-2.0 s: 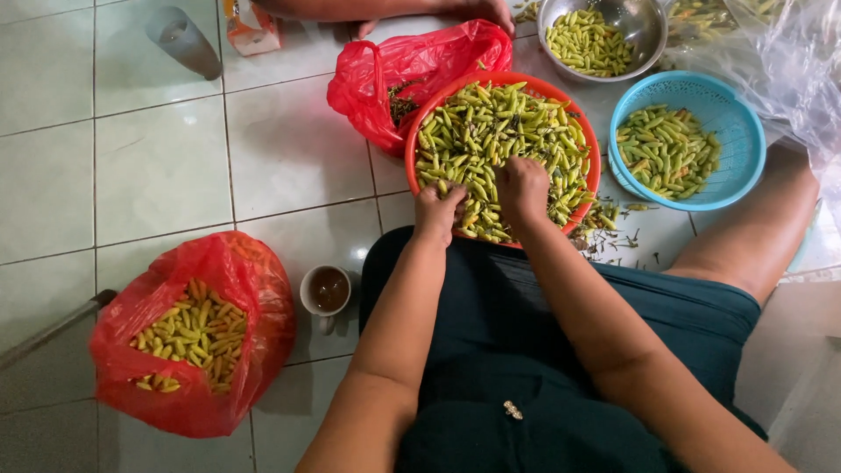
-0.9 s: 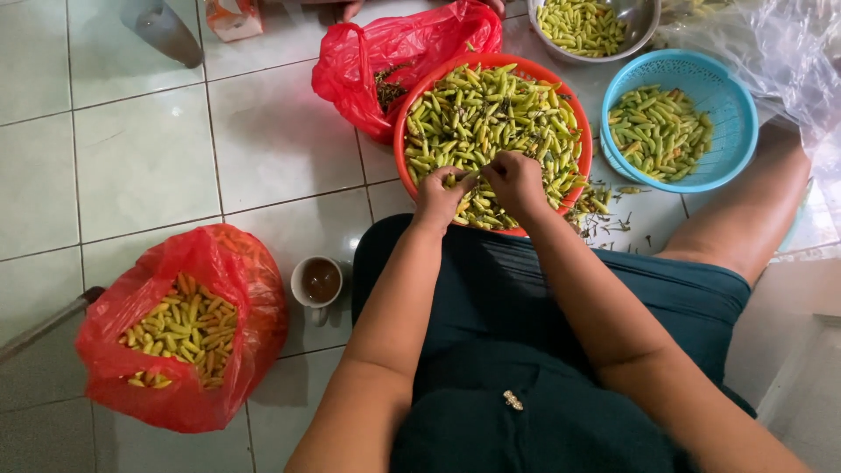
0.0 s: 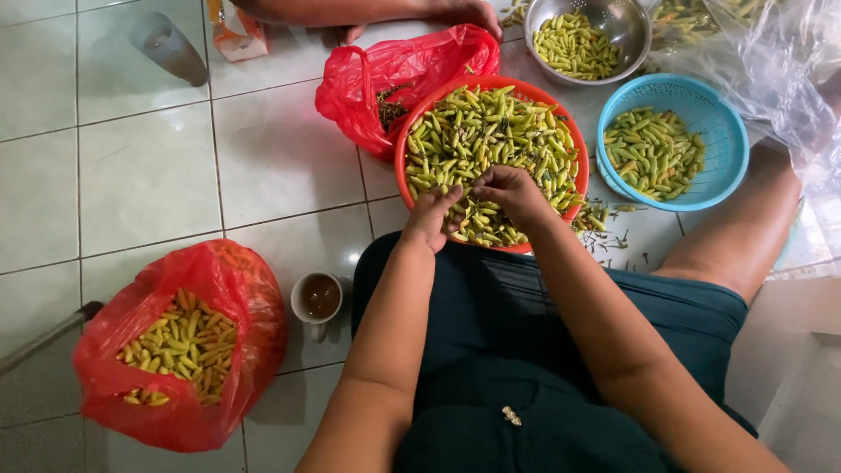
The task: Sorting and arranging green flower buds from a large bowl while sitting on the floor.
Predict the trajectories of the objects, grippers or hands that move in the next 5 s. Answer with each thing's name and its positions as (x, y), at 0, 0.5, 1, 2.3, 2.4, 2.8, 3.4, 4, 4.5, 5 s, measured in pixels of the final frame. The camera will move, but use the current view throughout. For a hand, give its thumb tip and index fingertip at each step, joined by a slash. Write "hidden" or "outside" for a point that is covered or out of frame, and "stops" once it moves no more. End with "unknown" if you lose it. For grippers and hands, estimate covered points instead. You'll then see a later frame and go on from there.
left hand: (461, 187)/(458, 193) (455, 185)/(450, 188) (454, 187)/(449, 184) (449, 188)/(448, 186) (463, 189)/(458, 187) (471, 197)/(465, 193) (446, 181)/(447, 175) (471, 201)/(463, 195) (433, 183)/(437, 185) (436, 183)/(431, 181)
right hand: (469, 192)/(475, 190) (496, 181)/(500, 184) (484, 191)/(484, 189) (486, 190)/(485, 180) (491, 185)/(491, 184) (474, 187)/(478, 188) (472, 204)/(474, 203) (467, 196)/(478, 197) (465, 222)/(463, 211) (453, 226)/(460, 216)

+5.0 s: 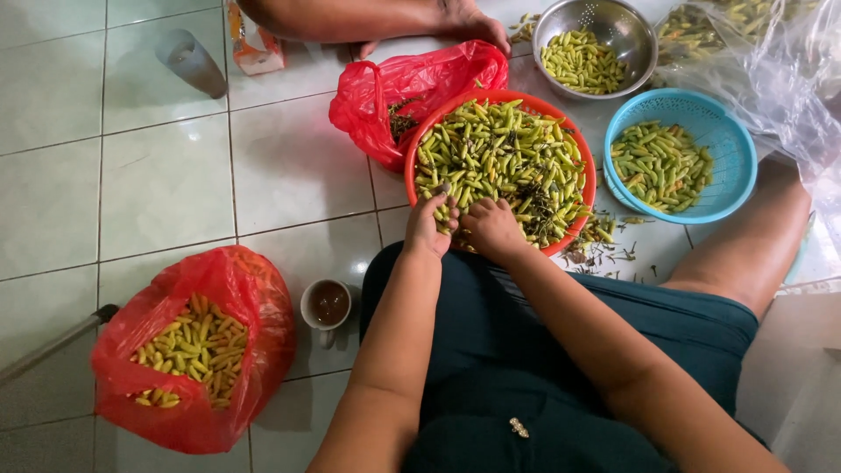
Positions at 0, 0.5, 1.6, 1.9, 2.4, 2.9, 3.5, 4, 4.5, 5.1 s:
handful of green buds: (443, 215) (444, 215) (460, 214) (460, 213) (458, 218) (452, 219) (672, 154) hidden hidden hidden
left hand: (446, 191)/(441, 189) (444, 196)/(441, 192) (476, 200)/(470, 202) (477, 202)/(469, 202) (467, 194)/(460, 196) (453, 195)/(450, 190) (657, 87)/(643, 112) (472, 162)/(475, 167) (479, 203)/(477, 204) (499, 187)/(490, 192)
right hand: (462, 234)/(469, 224) (478, 216)/(484, 212) (483, 210)/(487, 199) (490, 199)/(492, 203) (548, 182)/(554, 180) (606, 213)/(607, 208) (720, 197)/(714, 204) (706, 193)/(699, 197) (677, 198)/(670, 203) (656, 193)/(658, 193)

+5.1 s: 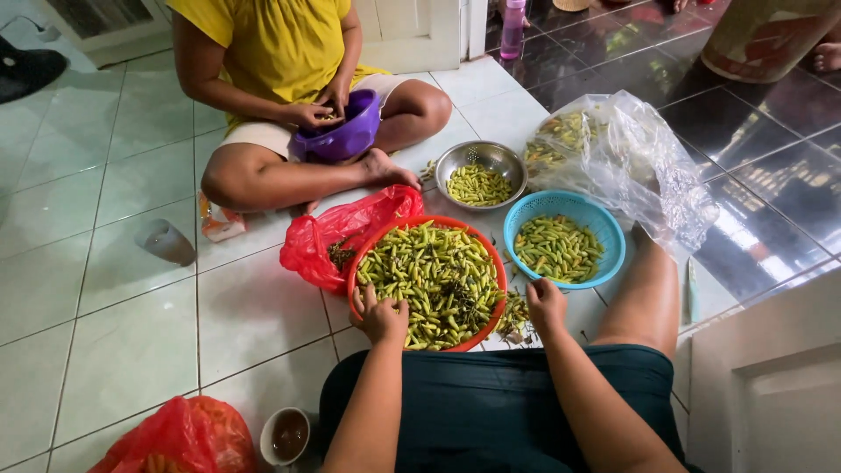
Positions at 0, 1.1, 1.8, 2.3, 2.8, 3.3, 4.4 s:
handful of green buds: hidden (445, 329) (330, 333) (349, 333) (401, 323) (392, 329) (383, 325)
left hand: (403, 301)/(396, 307) (455, 328)/(461, 323) (322, 331)/(323, 323) (335, 323)/(343, 320) (416, 317)/(412, 313) (399, 314)/(395, 322) (394, 316)/(392, 319)
right hand: (527, 285)/(530, 285) (462, 334)/(467, 337) (466, 327)/(475, 322) (387, 338)/(390, 335) (411, 313)/(421, 315) (415, 301)/(427, 310) (416, 310)/(425, 315)

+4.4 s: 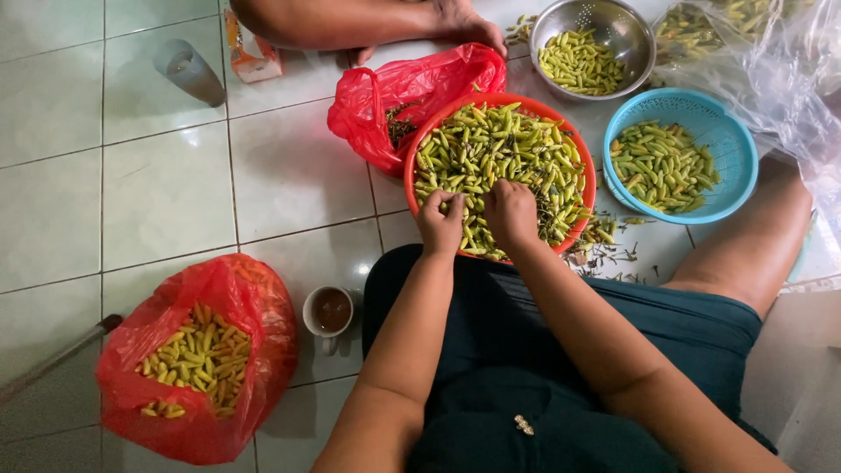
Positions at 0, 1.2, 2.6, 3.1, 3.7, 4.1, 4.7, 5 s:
handful of green buds: (447, 205) (457, 208) (465, 216) (462, 217) (443, 212) (463, 209) (447, 216) (445, 216)
left hand: (461, 197)/(458, 200) (468, 199)/(465, 196) (476, 202)/(471, 199) (472, 208)/(471, 212) (438, 190)/(442, 199) (474, 202)/(471, 200) (441, 191)/(441, 194) (442, 192)/(439, 196)
right hand: (486, 194)/(497, 201) (483, 205)/(485, 208) (482, 197)/(483, 207) (479, 203)/(485, 207) (461, 225)/(468, 213) (477, 204)/(485, 204) (471, 217)/(479, 208) (471, 232)/(477, 228)

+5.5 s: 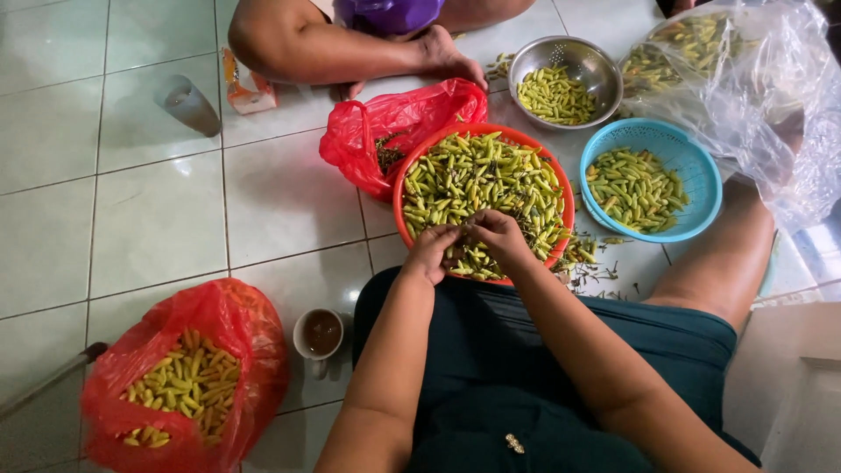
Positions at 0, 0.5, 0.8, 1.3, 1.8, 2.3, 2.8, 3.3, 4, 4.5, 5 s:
handful of green buds: (452, 246) (447, 240) (430, 236) (435, 239) (449, 246) (452, 243) (446, 245) (442, 241) (451, 246) (440, 240) (439, 232)
left hand: (462, 230)/(461, 229) (462, 229)/(457, 228) (427, 216)/(424, 218) (441, 219)/(437, 224) (459, 226)/(459, 231) (460, 222)/(461, 231) (444, 216)/(453, 227) (436, 213)/(450, 225) (462, 228)/(460, 231) (440, 218)/(442, 221) (450, 222)/(450, 221)
right hand: (466, 229)/(466, 228) (464, 218)/(474, 227) (457, 237)/(457, 234) (462, 237)/(465, 225) (467, 228)/(470, 223) (461, 211)/(479, 228) (504, 200)/(509, 199) (483, 231)/(493, 228) (466, 228)/(467, 225) (474, 233)/(477, 226) (473, 230)/(476, 227)

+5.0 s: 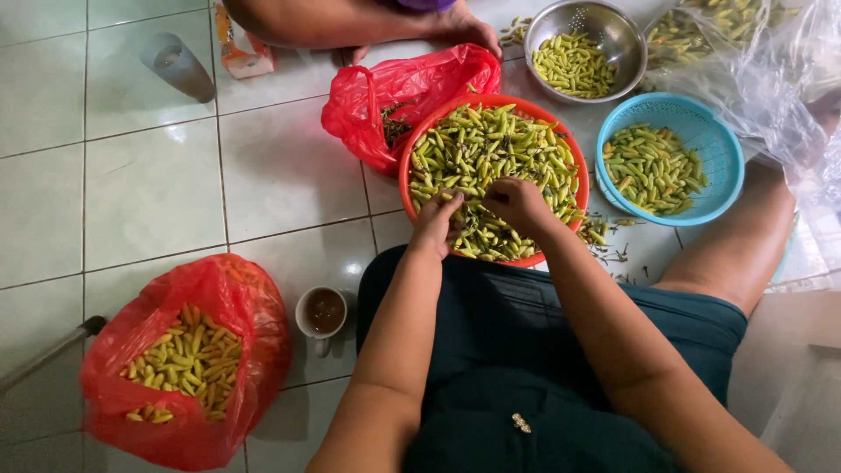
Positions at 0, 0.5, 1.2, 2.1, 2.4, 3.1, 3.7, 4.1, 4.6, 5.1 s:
handful of green buds: (449, 206) (441, 207) (440, 211) (466, 213) (467, 212) (467, 209) (656, 156) hidden hidden hidden
left hand: (461, 196)/(461, 195) (461, 199)/(456, 201) (442, 194)/(441, 190) (489, 211)/(481, 207) (489, 213)/(482, 206) (468, 190)/(468, 194) (658, 73)/(643, 100) (506, 140)/(504, 140) (483, 214)/(484, 213) (483, 212)/(483, 209)
right hand: (485, 205)/(488, 202) (491, 187)/(495, 194) (483, 219)/(489, 217) (495, 207)/(501, 209) (496, 203)/(505, 206) (614, 211)/(618, 204) (704, 190)/(698, 188) (682, 178)/(686, 178) (642, 189)/(641, 191) (521, 216)/(520, 200)

